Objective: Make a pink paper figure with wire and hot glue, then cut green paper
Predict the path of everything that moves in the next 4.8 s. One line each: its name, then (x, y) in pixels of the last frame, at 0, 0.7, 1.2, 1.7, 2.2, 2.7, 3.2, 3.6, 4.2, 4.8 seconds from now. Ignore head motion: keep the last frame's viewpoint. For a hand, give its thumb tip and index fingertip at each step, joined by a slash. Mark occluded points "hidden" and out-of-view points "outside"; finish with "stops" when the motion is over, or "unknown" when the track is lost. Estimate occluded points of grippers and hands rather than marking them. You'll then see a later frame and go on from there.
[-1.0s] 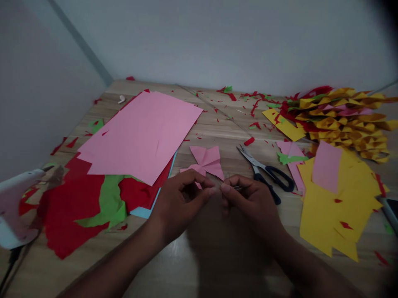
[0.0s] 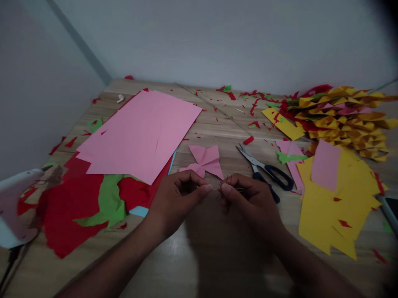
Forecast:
left hand: (213, 188)/(206, 192) (214, 191)/(216, 189) (212, 191)/(218, 196) (209, 191)/(210, 194) (203, 180)/(201, 186) (207, 194)/(211, 200) (207, 188)/(209, 192) (209, 193)/(210, 198) (217, 191)/(211, 194) (217, 190)/(210, 198)
right hand: (220, 186)/(224, 199) (221, 183)/(228, 200) (220, 185)/(227, 203) (216, 191)/(220, 200) (219, 195)/(224, 204) (222, 194)/(230, 205) (223, 191)/(229, 203) (223, 191)/(231, 205) (219, 192)/(227, 203) (219, 192)/(227, 205)

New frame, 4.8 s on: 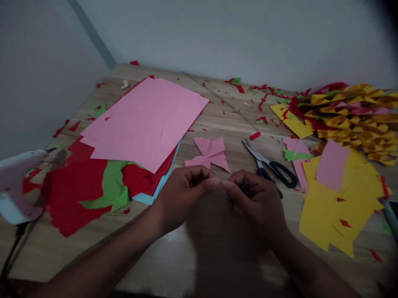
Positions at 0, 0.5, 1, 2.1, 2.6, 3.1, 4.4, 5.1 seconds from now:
thin bent metal wire: (221, 184) (218, 182) (222, 186) (225, 179) (225, 183) (226, 184) (201, 250) (201, 242)
left hand: (222, 181)/(214, 189) (217, 170)/(213, 180) (227, 186)/(219, 189) (216, 182)/(218, 182) (220, 182)/(215, 172) (226, 185)/(219, 186) (198, 262)/(194, 271) (200, 268)/(191, 265)
right hand: (224, 183)/(231, 196) (220, 187)/(225, 199) (221, 185)/(227, 197) (228, 177)/(225, 179) (227, 177)/(232, 189) (225, 180)/(227, 189) (214, 251)/(201, 243) (218, 242)/(207, 241)

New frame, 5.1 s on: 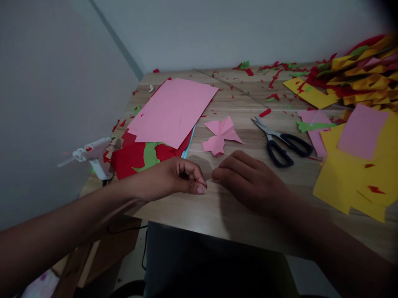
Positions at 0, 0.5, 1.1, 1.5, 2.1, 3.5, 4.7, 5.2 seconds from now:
thin bent metal wire: (209, 180) (204, 180) (211, 179) (211, 180) (218, 159) (232, 141) stops
left hand: (208, 193)/(203, 193) (199, 185)/(198, 191) (203, 189)/(206, 191) (202, 199)/(202, 199) (223, 158)/(217, 163) (229, 142)/(228, 144) (229, 146)/(228, 147) (229, 141)/(227, 146)
right hand: (221, 178)/(214, 180) (219, 179)/(213, 180) (222, 177)/(216, 178) (221, 184)/(215, 185) (226, 166)/(223, 170) (233, 137)/(239, 147) (230, 142)/(233, 148) (231, 143)/(234, 150)

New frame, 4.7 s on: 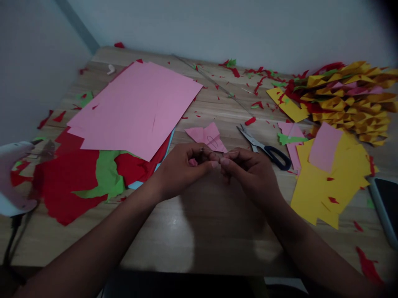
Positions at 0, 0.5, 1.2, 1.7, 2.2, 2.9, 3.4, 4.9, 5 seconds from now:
thin bent metal wire: (219, 161) (220, 161) (220, 160) (220, 153) (222, 158) (222, 162) (220, 165) stops
left hand: (218, 165)/(216, 166) (218, 160)/(215, 164) (221, 157)/(218, 160) (225, 162)/(221, 160) (223, 158)/(216, 159) (225, 159)/(220, 166) (223, 160)/(217, 166) (227, 163)/(222, 172) (229, 163)/(224, 173)

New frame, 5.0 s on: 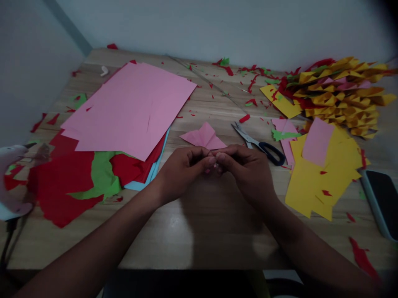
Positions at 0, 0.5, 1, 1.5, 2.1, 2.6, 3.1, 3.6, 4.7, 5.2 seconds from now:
left hand: (222, 160)/(217, 170) (220, 162)/(219, 165) (212, 157)/(204, 166) (212, 163)/(210, 165) (215, 161)/(211, 161) (217, 165)/(213, 159) (214, 164)/(203, 155) (209, 165)/(202, 157) (217, 157)/(214, 169) (218, 158)/(214, 170)
right hand: (215, 156)/(214, 159) (217, 154)/(217, 156) (220, 152)/(223, 154) (217, 155)/(220, 157) (214, 157)/(218, 161) (213, 156)/(217, 160) (210, 162)/(209, 161) (209, 166)/(210, 167) (218, 159)/(220, 162) (218, 159)/(220, 163)

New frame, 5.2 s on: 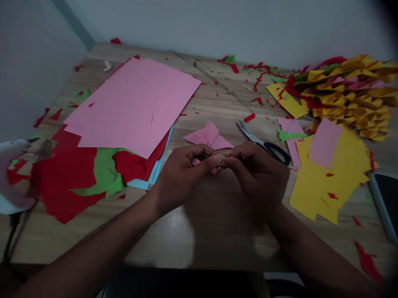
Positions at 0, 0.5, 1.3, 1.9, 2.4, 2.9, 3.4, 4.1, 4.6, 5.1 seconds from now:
thin bent metal wire: (220, 161) (219, 159) (216, 154) (215, 150) (217, 147) (216, 148) (216, 148) (217, 146) (216, 146) (220, 151)
left hand: (224, 157)/(219, 170) (220, 154)/(215, 162) (216, 158)/(217, 161) (219, 159)/(220, 165) (221, 157)/(221, 160) (224, 157)/(220, 163) (223, 158)/(221, 163) (223, 155)/(220, 166) (222, 154)/(215, 166) (220, 155)/(215, 159)

